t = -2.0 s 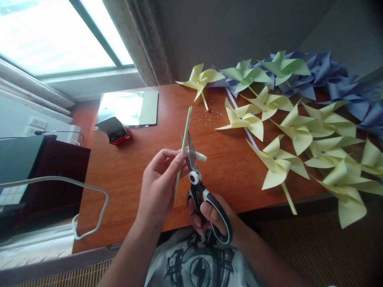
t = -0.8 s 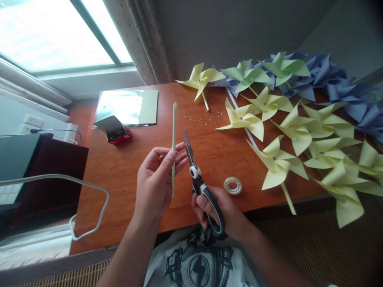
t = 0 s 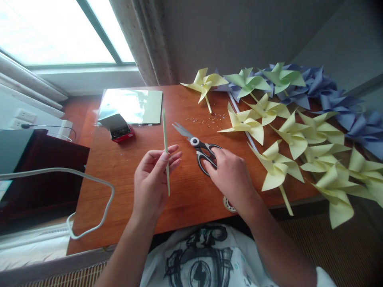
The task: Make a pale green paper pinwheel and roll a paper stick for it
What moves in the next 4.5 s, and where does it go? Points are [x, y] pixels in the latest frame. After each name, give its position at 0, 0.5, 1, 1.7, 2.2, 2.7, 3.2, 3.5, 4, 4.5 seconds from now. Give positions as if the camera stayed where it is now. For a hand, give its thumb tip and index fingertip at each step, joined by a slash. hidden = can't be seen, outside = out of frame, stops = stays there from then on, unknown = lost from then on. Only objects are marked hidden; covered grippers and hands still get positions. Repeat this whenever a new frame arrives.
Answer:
pale green rolled paper stick: [166, 152] [177, 158] [188, 163] [205, 171] [207, 169] [197, 165] [201, 167] [211, 172] [213, 173] [215, 173]
small tape roll: [231, 203] [231, 203] [231, 203] [231, 203] [231, 203] [231, 203] [227, 201] [222, 195] [220, 187] [218, 187]
left hand: [171, 153]/[168, 158] [181, 159]/[180, 162] [191, 163]/[192, 171] [206, 172]/[210, 180] [208, 174]/[208, 183] [199, 171]/[196, 178] [203, 175]/[199, 180] [209, 181]/[207, 186] [210, 185]/[211, 186] [210, 187]/[215, 184]
right hand: [205, 159]/[208, 157] [212, 158]/[213, 153] [201, 160]/[199, 157] [205, 167]/[205, 170] [206, 167]/[206, 168] [236, 201]/[230, 198] [232, 210]/[229, 208] [228, 202]/[226, 200] [225, 196]/[224, 193] [222, 196]/[222, 194]

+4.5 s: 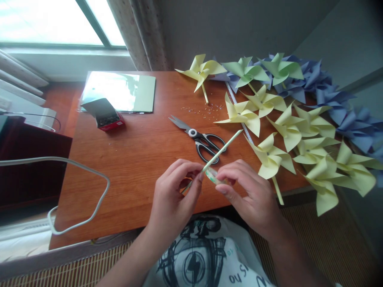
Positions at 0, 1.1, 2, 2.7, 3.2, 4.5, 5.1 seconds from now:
pale green rolled paper stick: [210, 163] [209, 161] [209, 161] [207, 162] [207, 163] [202, 165] [206, 162]
left hand: [205, 177]/[209, 174] [203, 179]/[209, 171] [200, 177]/[206, 170] [204, 179]/[208, 173] [205, 174]/[203, 174] [204, 171]/[203, 171] [205, 173]/[204, 171]
right hand: [216, 186]/[217, 184] [214, 185]/[216, 183] [212, 185]/[214, 183] [212, 185]/[214, 183] [210, 188]/[212, 185] [204, 189]/[202, 171] [210, 184]/[206, 168]

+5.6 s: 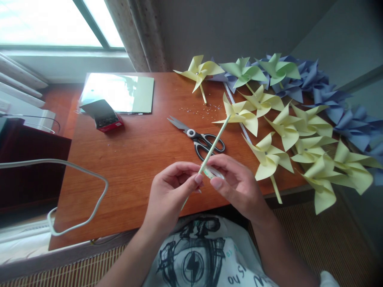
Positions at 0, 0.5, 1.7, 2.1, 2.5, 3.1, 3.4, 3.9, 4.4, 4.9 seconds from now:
pale green rolled paper stick: [205, 162] [207, 161] [205, 165] [197, 171] [192, 172] [190, 171] [186, 164] [185, 164] [182, 160] [175, 159]
small tape roll: [214, 174] [215, 173] [214, 170] [209, 171] [204, 166] [201, 163] [196, 164] [195, 162] [193, 159] [188, 159]
left hand: [205, 178]/[202, 171] [203, 177]/[202, 174] [210, 179]/[203, 177] [206, 182]/[199, 173] [200, 178]/[195, 170] [195, 171]/[192, 164] [192, 167]/[189, 162] [190, 166]/[188, 162] [188, 165]/[185, 160] [182, 164]/[179, 159]
right hand: [210, 181]/[205, 167] [211, 178]/[206, 168] [206, 176]/[204, 166] [202, 178]/[198, 164] [198, 172]/[194, 159] [194, 167]/[191, 158] [194, 162]/[190, 160] [193, 161]/[191, 155] [212, 154]/[213, 143] [210, 156]/[210, 151]

